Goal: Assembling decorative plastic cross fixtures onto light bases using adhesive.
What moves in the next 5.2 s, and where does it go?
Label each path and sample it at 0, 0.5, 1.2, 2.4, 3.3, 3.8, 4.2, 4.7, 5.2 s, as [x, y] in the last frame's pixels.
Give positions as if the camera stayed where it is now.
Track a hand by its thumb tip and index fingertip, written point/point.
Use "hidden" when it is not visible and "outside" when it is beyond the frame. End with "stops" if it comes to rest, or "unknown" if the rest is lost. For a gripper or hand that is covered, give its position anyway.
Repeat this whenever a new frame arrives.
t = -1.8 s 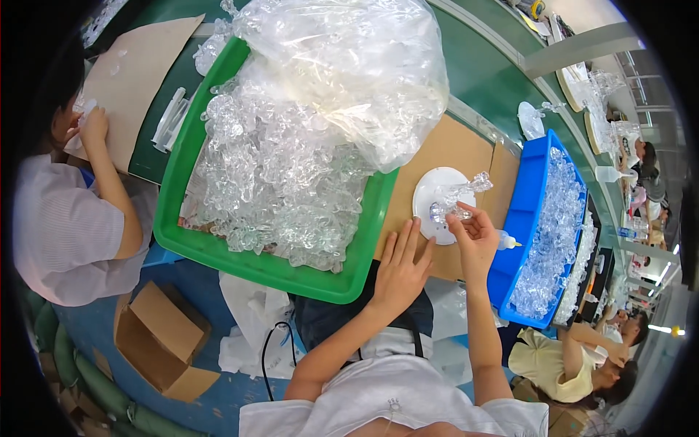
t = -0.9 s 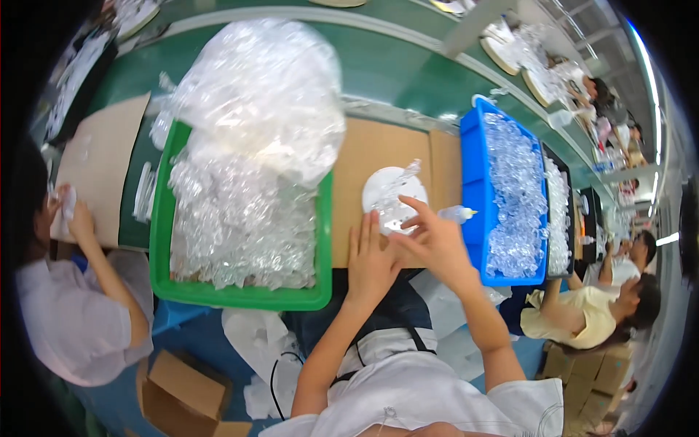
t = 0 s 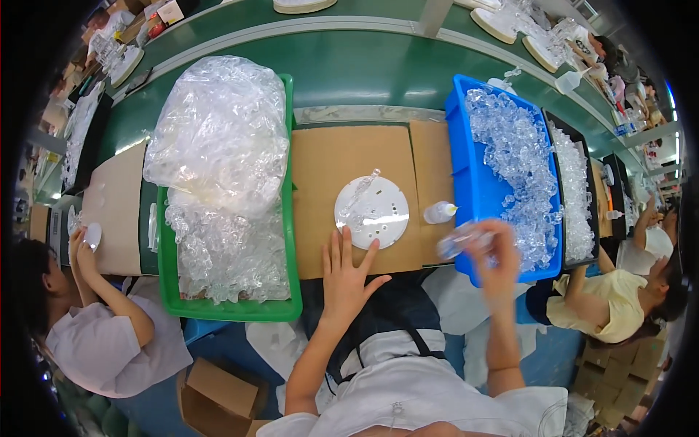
white round base with clear cross: [371, 212] [371, 212] [367, 219] [365, 198] [367, 199] [366, 199] [370, 197] [387, 191] [386, 191]
small glue squeeze bottle: [439, 213] [439, 213] [439, 213] [412, 254] [400, 255] [400, 256] [417, 254] [416, 257] [409, 254]
clear plastic figurine: [462, 243] [382, 235] [380, 236] [378, 216] [380, 214] [380, 214] [404, 202] stops
left hand: [388, 277]/[377, 240] [376, 279]/[360, 248] [374, 276]/[361, 243] [368, 230]/[361, 213] [367, 232]/[363, 213] [366, 232]/[363, 213] [368, 241]/[370, 212] [368, 240]/[375, 220] [370, 243]/[382, 218]
right hand: [470, 233]/[476, 223] [390, 238]/[398, 229] [382, 241]/[393, 234] [399, 262]/[416, 240] [391, 265]/[402, 247] [393, 266]/[403, 248] [406, 265]/[417, 245] [407, 266]/[418, 248] [402, 262]/[413, 247]

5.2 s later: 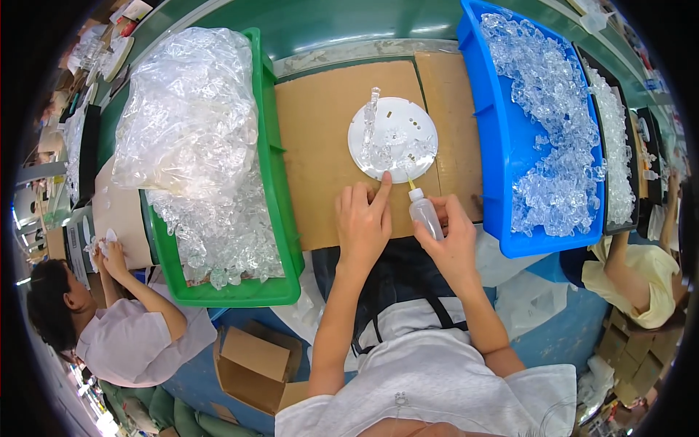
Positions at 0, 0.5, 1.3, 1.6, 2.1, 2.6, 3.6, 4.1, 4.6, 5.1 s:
white round base with clear cross: [393, 140] [397, 139] [410, 131] [408, 132] [403, 133] [372, 146] [307, 166] [315, 89] outside outside
white round base with clear cross: hidden hidden [287, 4] [287, 4] [287, 4] [287, 4] [287, 4] [287, 4] outside [361, 96]
small glue squeeze bottle: [425, 215] [426, 217] [416, 209] [416, 209] [449, 193] [456, 154] stops
left hand: [381, 201]/[391, 172] [377, 186]/[368, 163] [383, 167]/[368, 144] [383, 169]/[370, 146] [388, 169]/[375, 146] [380, 180]/[364, 157] [370, 191]/[367, 173] [362, 197]/[358, 180] [360, 199]/[355, 182] [239, 262]/[226, 254]
right hand: [419, 222]/[431, 204] [418, 225]/[430, 203] [410, 218]/[419, 197] [410, 219]/[418, 197] [433, 208]/[457, 181] [452, 194]/[488, 163] [416, 170]/[413, 136] [377, 52]/[376, 45] outside [390, 44]/[374, 29]

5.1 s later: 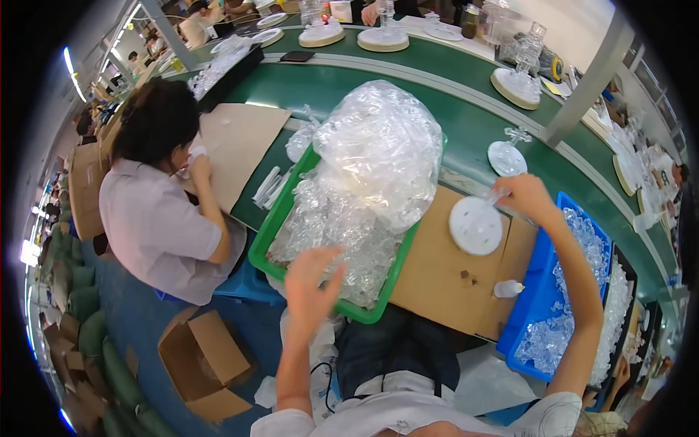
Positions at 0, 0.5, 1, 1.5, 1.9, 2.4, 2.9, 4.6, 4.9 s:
white round base with clear cross: [476, 225] [456, 241] [456, 241] [454, 239] [456, 259] [458, 268] [460, 273] stops
clear plastic figurine: hidden [335, 230] [432, 298] [472, 290] [450, 278] [461, 277] [471, 285] [475, 286] [468, 286]
left hand: [348, 272]/[345, 261] [344, 231]/[337, 216] [426, 311]/[420, 298] [434, 250]/[432, 230] [430, 275]/[417, 248] [436, 276]/[431, 259] [449, 296]/[450, 274] [454, 301]/[456, 278] [452, 303]/[452, 282]
right hand: [503, 201]/[500, 186] [499, 250]/[495, 222] [433, 313]/[425, 295] [479, 281]/[464, 274] [449, 280]/[448, 271] [453, 283]/[465, 270] [465, 293]/[476, 278] [469, 295]/[478, 283] [461, 293]/[470, 285]

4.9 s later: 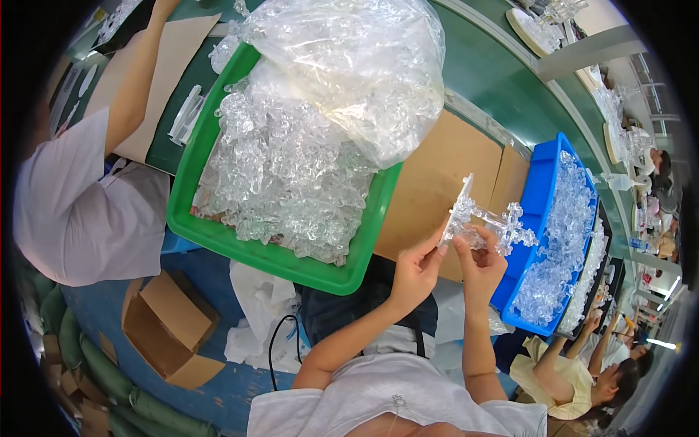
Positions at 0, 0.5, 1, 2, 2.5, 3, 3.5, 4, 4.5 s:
white round base with clear cross: [458, 211] [434, 173] [432, 176] [432, 176] [432, 176] [432, 176] [431, 176] [425, 175] [435, 170]
small glue squeeze bottle: [501, 232] [501, 232] [501, 232] [501, 232] [501, 232] [501, 232] [501, 232] [501, 232] [460, 246]
clear plastic figurine: [469, 234] [415, 184] [423, 177] stops
clear plastic figurine: hidden hidden hidden [575, 247] [491, 282] [446, 225] [439, 195] [433, 197] [443, 193]
left hand: [442, 249]/[441, 222] [408, 265]/[407, 233] [397, 258]/[406, 244] [398, 258]/[406, 249] [470, 290]/[477, 255] [425, 239]/[424, 210] [414, 217]/[423, 200] [415, 211]/[418, 198] [427, 204]/[427, 187]
right hand: [455, 239]/[465, 228] [413, 193]/[429, 179] [544, 254]/[540, 244] [568, 253]/[579, 245] [484, 294]/[493, 279] [443, 231]/[451, 214] [436, 194]/[442, 188] [482, 259]/[509, 255] [448, 252]/[467, 244]

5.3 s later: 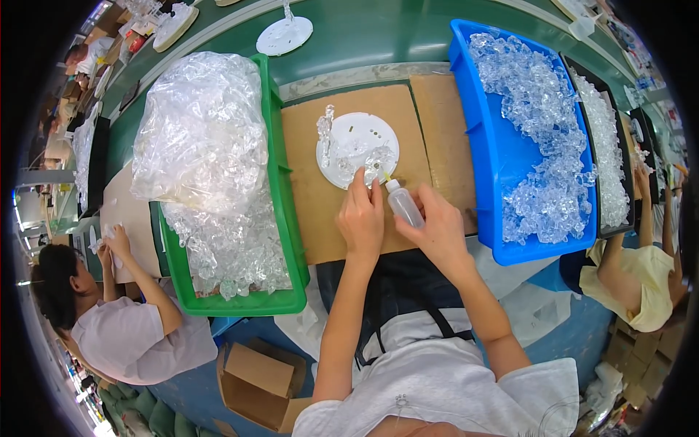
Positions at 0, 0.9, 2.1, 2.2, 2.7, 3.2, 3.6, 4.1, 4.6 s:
white round base with clear cross: [358, 151] [382, 137] [386, 135] [390, 134] [393, 131] [394, 131] [391, 131] [374, 134] [365, 48]
small glue squeeze bottle: [404, 205] [434, 206] [429, 203] [430, 206] [421, 201] [420, 202] [450, 174] [450, 167] [450, 167]
clear plastic figurine: [344, 164] [344, 164] [344, 164] [344, 164] [378, 157] [380, 155] [382, 155] [365, 148] hidden
clear plastic figurine: [375, 164] [407, 142] [407, 142] [407, 142] [407, 142] [407, 142] [407, 142] [407, 142] hidden
left hand: [375, 182]/[362, 168] [398, 190]/[401, 158] [380, 189]/[374, 167] [377, 176]/[366, 156] [387, 161]/[374, 145] [387, 161]/[374, 146] [388, 163]/[374, 145] [351, 215]/[347, 199] [348, 219]/[347, 205]
right hand: [401, 217]/[416, 202] [425, 216]/[438, 202] [424, 213]/[435, 198] [423, 216]/[434, 199] [416, 215]/[425, 198] [417, 215]/[425, 199] [436, 185]/[457, 163] [435, 231]/[435, 170] [346, 29]/[348, 16]

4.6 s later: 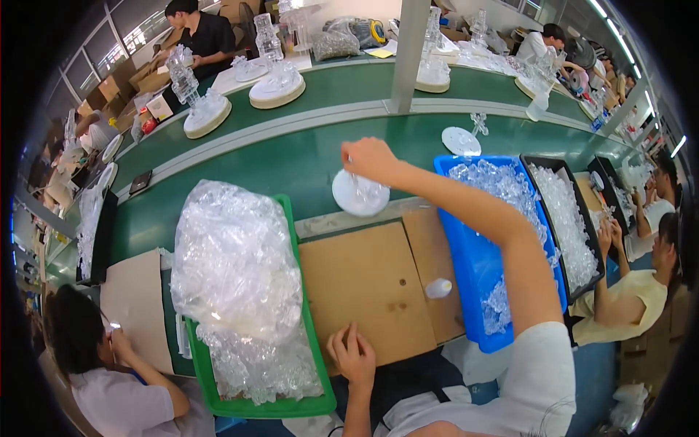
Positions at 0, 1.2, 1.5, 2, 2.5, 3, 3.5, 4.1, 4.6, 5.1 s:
white round base with clear cross: [360, 190] [449, 206] stops
white round base with clear cross: [461, 141] [367, 283] [367, 283] [367, 283] [367, 283] [367, 283] [367, 281] [372, 308] [376, 311] [378, 309]
clear plastic figurine: hidden [223, 344] [229, 373] [365, 346] [386, 325] [393, 305] [384, 290] [401, 309] [403, 316] [405, 318]
left hand: [355, 336]/[354, 326] [249, 351]/[230, 340] [250, 370]/[217, 359] [381, 352]/[350, 337] [383, 337]/[380, 342] [385, 321]/[373, 307] [351, 287]/[329, 277] [385, 331]/[368, 316] [391, 336]/[378, 322] [391, 337]/[380, 322]
right hand: [344, 170]/[344, 156] [388, 252]/[361, 228] [435, 296]/[413, 271] [385, 366]/[374, 340] [398, 320]/[384, 303] [398, 311]/[391, 284] [384, 291]/[387, 279] [410, 310]/[405, 296] [404, 322]/[407, 302] [404, 326]/[408, 306]

